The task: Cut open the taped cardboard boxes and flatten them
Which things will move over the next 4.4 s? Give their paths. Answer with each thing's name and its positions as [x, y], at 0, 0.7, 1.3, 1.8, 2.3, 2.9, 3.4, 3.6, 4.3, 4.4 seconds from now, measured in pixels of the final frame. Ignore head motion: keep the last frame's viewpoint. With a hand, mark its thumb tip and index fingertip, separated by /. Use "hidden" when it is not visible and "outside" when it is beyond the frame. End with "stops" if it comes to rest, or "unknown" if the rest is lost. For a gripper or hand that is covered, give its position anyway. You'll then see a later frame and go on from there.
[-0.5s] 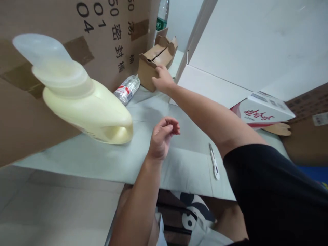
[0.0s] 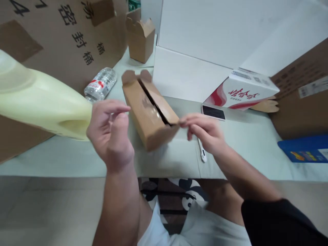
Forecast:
brown cardboard box: [150, 113] [178, 148] [180, 137] [178, 134] [180, 130] [165, 126] [191, 132] [189, 136] [176, 149] [175, 149]
white utility knife: [202, 150] [202, 150] [202, 150] [202, 150] [202, 150] [202, 150] [202, 150] [202, 150] [202, 150] [201, 141]
left hand: [129, 111]/[135, 111] [165, 116]/[159, 120] [156, 128]/[142, 113] [157, 129]/[146, 113] [168, 126]/[153, 106] [147, 115]/[148, 109] [174, 129]/[174, 144] [176, 137]/[168, 150] [174, 128]/[170, 117] [175, 128]/[170, 118]
right hand: [186, 124]/[184, 137] [220, 187]/[222, 182] [223, 156]/[223, 147] [208, 154]/[229, 147] [205, 152]/[217, 141] [200, 150]/[198, 134] [212, 162]/[220, 143] [209, 158]/[206, 147] [205, 144]/[203, 142] [199, 146]/[201, 139]

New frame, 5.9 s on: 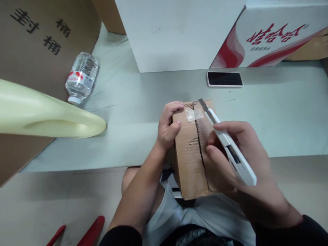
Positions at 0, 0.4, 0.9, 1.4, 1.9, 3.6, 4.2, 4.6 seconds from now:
brown cardboard box: [197, 149] [197, 150] [197, 150] [197, 150] [197, 150] hidden hidden [196, 127]
white utility knife: [229, 145] [227, 154] [222, 150] [221, 149] [224, 155] [204, 110] hidden hidden
right hand: [206, 145]/[210, 130] [208, 142]/[206, 132] [203, 141]/[202, 129] [202, 140]/[200, 130] [205, 144]/[202, 138] [210, 120]/[205, 112] unknown

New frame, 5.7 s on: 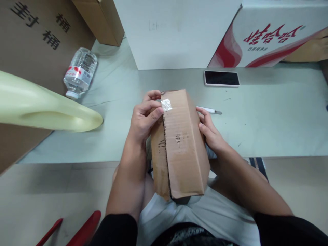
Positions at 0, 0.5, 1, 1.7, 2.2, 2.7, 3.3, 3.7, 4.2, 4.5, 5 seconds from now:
brown cardboard box: [179, 143] [179, 143] [179, 143] [173, 147] [168, 116] [172, 104] [170, 95] [167, 90] stops
right hand: [198, 124]/[194, 109] [197, 124]/[194, 110] [198, 124]/[193, 109] [222, 112]/[209, 113] [200, 143]/[195, 122] [207, 115]/[210, 105] [259, 101]/[234, 112] [309, 130]/[264, 148] [312, 148]/[262, 144] [307, 152]/[254, 144] [205, 173]/[198, 178]

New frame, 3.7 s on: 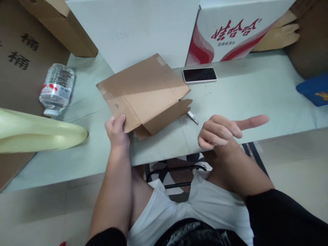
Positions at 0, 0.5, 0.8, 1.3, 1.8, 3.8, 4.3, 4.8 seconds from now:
brown cardboard box: [145, 96] [146, 94] [145, 94] [146, 94] [146, 95] [153, 107] [156, 116] [144, 111]
left hand: [124, 115]/[122, 119] [123, 113]/[116, 124] [123, 113]/[117, 123] [123, 112]/[118, 122] [123, 114]/[118, 122] [116, 126]/[118, 129] unknown
right hand: [269, 115]/[237, 137] [274, 131]/[235, 133] [270, 135]/[228, 135] [188, 169]/[182, 175] [179, 148]/[187, 149] [194, 105]/[187, 104] [197, 109]/[188, 104] [208, 104]/[195, 114]

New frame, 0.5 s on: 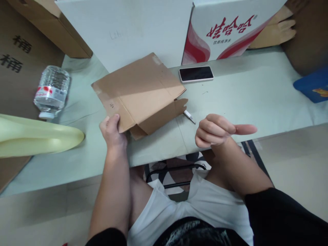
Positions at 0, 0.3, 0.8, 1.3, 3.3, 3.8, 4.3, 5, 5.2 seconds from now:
brown cardboard box: [141, 94] [140, 95] [141, 95] [141, 96] [148, 108] [152, 117] [139, 112] [165, 145] [170, 139]
left hand: [119, 114]/[112, 126] [119, 115]/[113, 124] [119, 113]/[114, 123] [118, 115]/[114, 124] [112, 127]/[114, 130] unknown
right hand: [270, 129]/[231, 132] [265, 133]/[224, 134] [184, 170]/[178, 176] [176, 149]/[184, 149] [189, 105]/[184, 104] [192, 109]/[184, 103] [203, 103]/[192, 113] [187, 113]/[189, 112] [191, 105]/[189, 108]

